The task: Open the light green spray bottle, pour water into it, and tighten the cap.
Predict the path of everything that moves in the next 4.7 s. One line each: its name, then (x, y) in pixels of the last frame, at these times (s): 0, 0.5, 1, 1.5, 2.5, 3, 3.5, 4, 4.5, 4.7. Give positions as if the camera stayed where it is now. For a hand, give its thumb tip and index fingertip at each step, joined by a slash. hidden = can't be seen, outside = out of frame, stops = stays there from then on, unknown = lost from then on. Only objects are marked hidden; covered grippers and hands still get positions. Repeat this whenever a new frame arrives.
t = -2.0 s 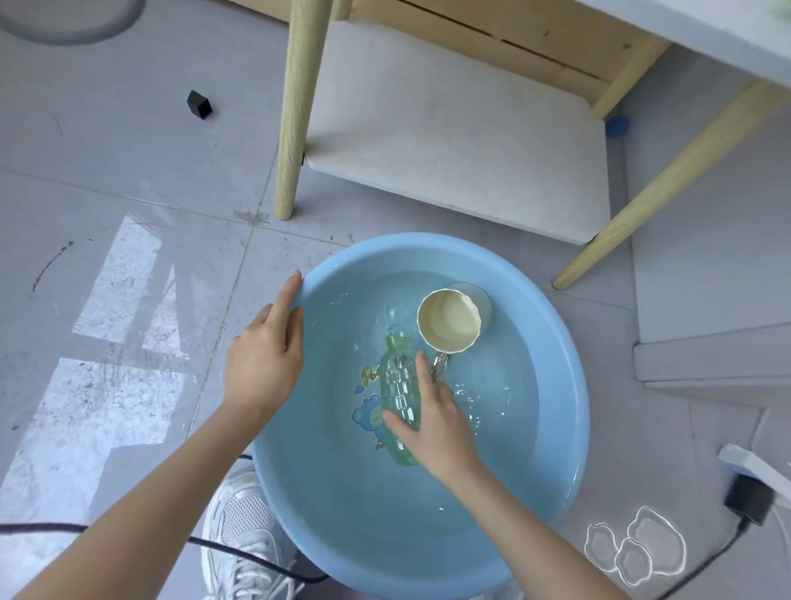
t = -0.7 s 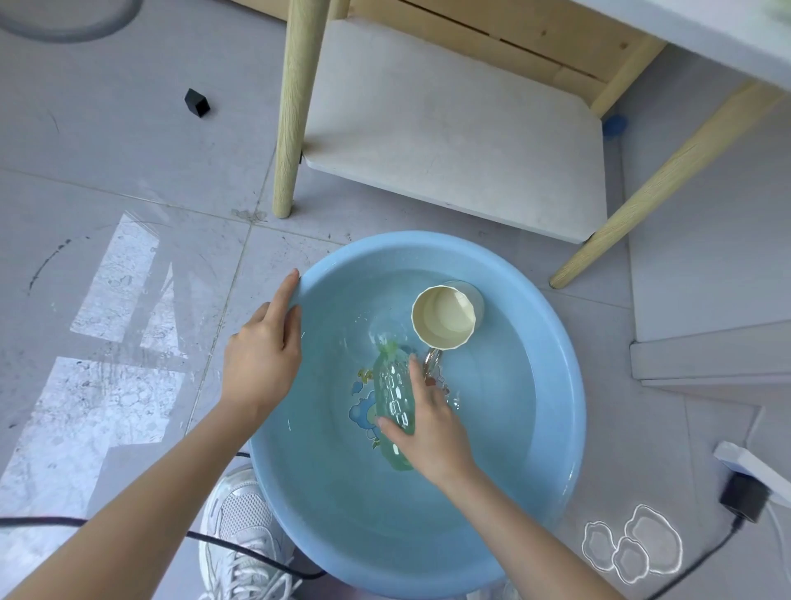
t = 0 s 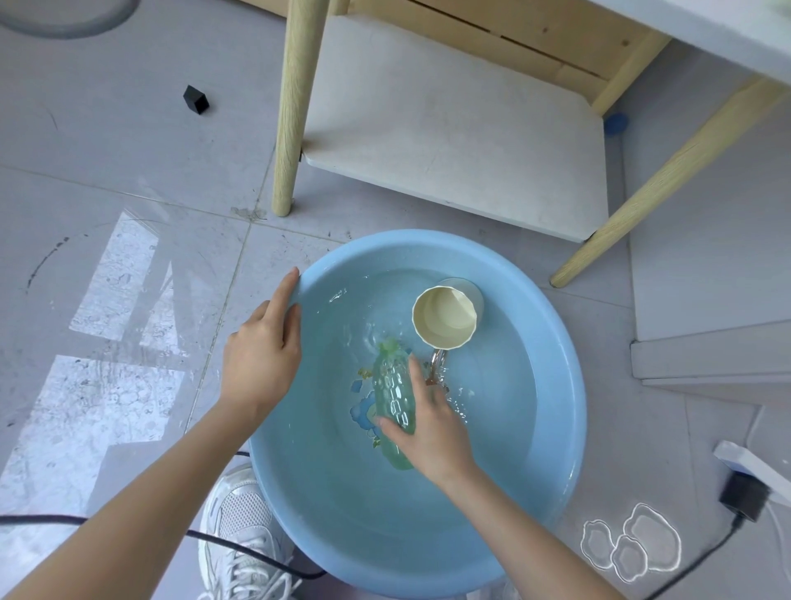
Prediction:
light green translucent bottle: (394, 402) (394, 402) (395, 402) (395, 402) (395, 402) (395, 406) (393, 408) (403, 417) stops
right hand: (374, 413)/(414, 349) (374, 412)/(415, 349) (374, 412)/(415, 349) (374, 412)/(414, 348) (374, 411)/(415, 348) (372, 416)/(414, 353) (372, 416)/(411, 355) (378, 416)/(423, 366) (381, 432)/(418, 379) (385, 428)/(419, 377)

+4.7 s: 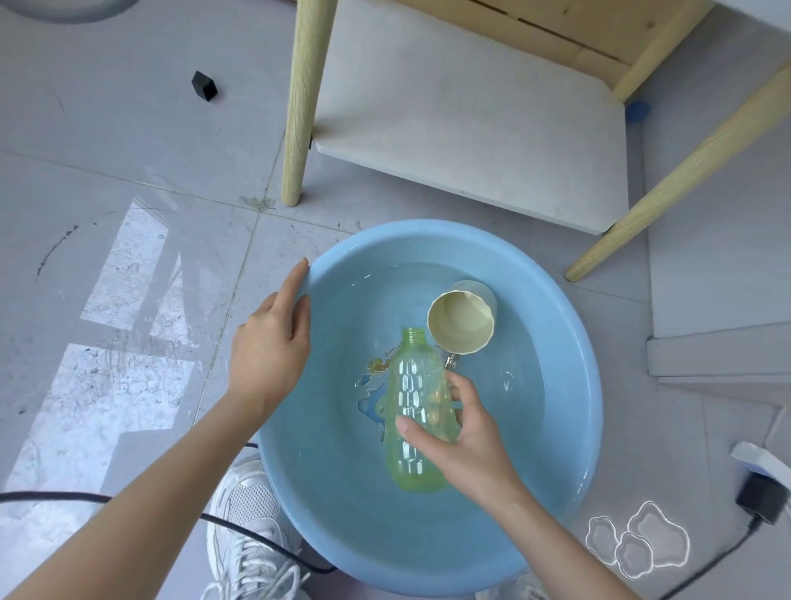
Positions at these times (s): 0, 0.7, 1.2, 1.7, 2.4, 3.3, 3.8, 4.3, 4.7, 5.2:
light green translucent bottle: (419, 413) (403, 334) (355, 308) (352, 330) (371, 356) (366, 353) stops
cream mug with copper ring handle: (462, 319) (462, 319) (462, 319) (468, 321) (456, 320) (482, 318) (487, 320) (460, 322) (457, 320) (451, 319)
left hand: (302, 300)/(305, 257) (416, 369)/(410, 306) (382, 380)/(344, 287) (367, 388)/(342, 292) (366, 380)/(350, 314) (369, 379)/(339, 311) (368, 381)/(339, 316) (367, 380)/(337, 317) stops
right hand: (396, 423)/(430, 371) (382, 352)/(424, 294) (430, 358)/(441, 346) (428, 358)/(437, 350) (465, 363)/(476, 372) (509, 332)/(517, 359) (546, 349)/(536, 395) (541, 375)/(522, 395) (515, 362)/(524, 405) (511, 364)/(520, 398)

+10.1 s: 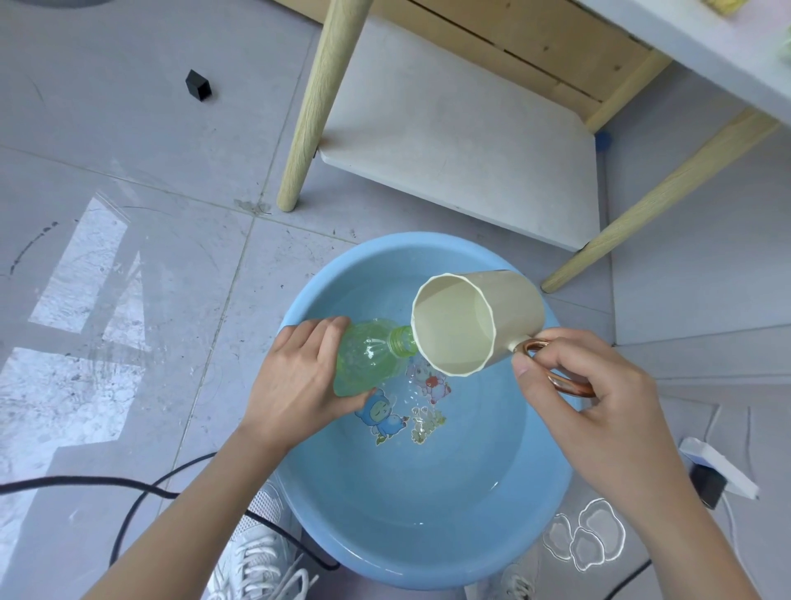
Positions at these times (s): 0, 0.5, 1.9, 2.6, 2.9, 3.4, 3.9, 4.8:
right hand: (527, 360)/(528, 387) (516, 363)/(531, 389) (516, 362)/(531, 387) (522, 361)/(540, 388) (521, 362)/(539, 389) (518, 361)/(535, 388) (514, 362)/(533, 388) (500, 366)/(524, 388)

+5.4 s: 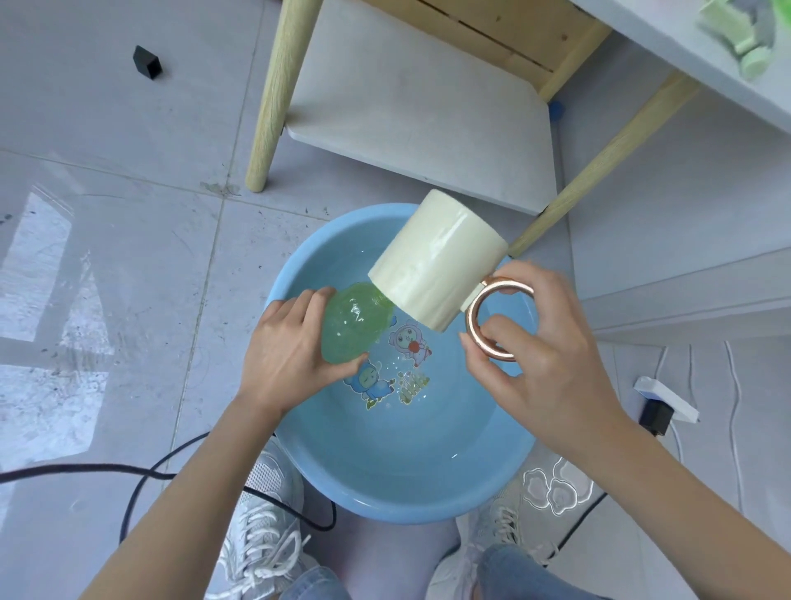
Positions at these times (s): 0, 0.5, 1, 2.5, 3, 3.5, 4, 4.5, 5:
cream mug with copper ring handle: (439, 260) (455, 292) (435, 300) (439, 270) (438, 268) stops
right hand: (477, 316)/(500, 340) (476, 302)/(488, 323) (441, 311)/(450, 324) (485, 297)/(485, 322) (475, 297)/(489, 322) (481, 299)/(489, 321) (480, 300)/(487, 319) (478, 298)/(486, 315) (483, 294)/(490, 312)

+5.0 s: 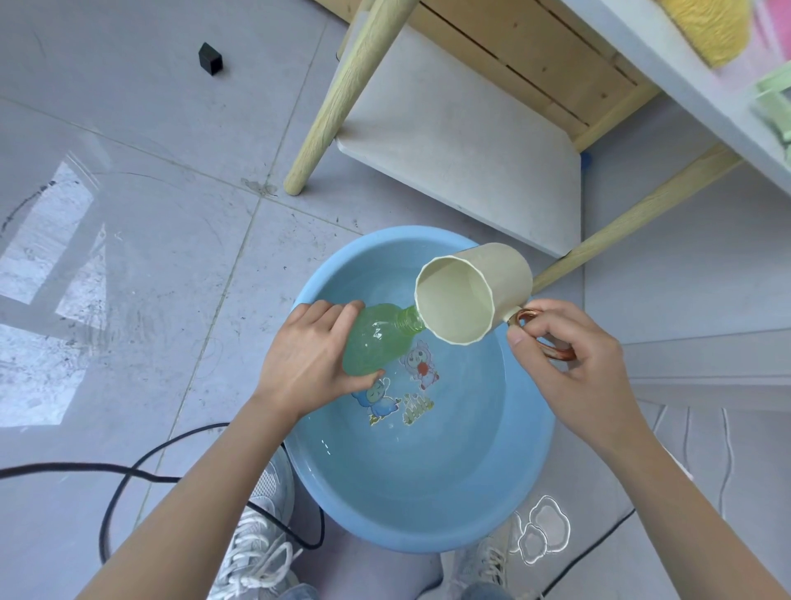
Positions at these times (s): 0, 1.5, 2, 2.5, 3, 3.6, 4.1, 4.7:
light green translucent bottle: (376, 336) (370, 335) (369, 330) (417, 333) (603, 338) hidden outside outside
cream mug with copper ring handle: (472, 293) (458, 330) (453, 328) (475, 348) stops
pale green and gray spray head with tube: (777, 109) (777, 109) (777, 109) (777, 109) (777, 109) (768, 111) (759, 113) (709, 127)
left hand: (381, 367)/(352, 309) (386, 366)/(353, 306) (397, 363)/(359, 302) (459, 383)/(413, 297) (727, 449)/(566, 226) unknown
right hand: (517, 330)/(519, 349) (463, 360)/(461, 376) (434, 371)/(445, 380) (492, 361)/(492, 368) (686, 332)/(657, 314) outside outside (739, 138)/(756, 113)

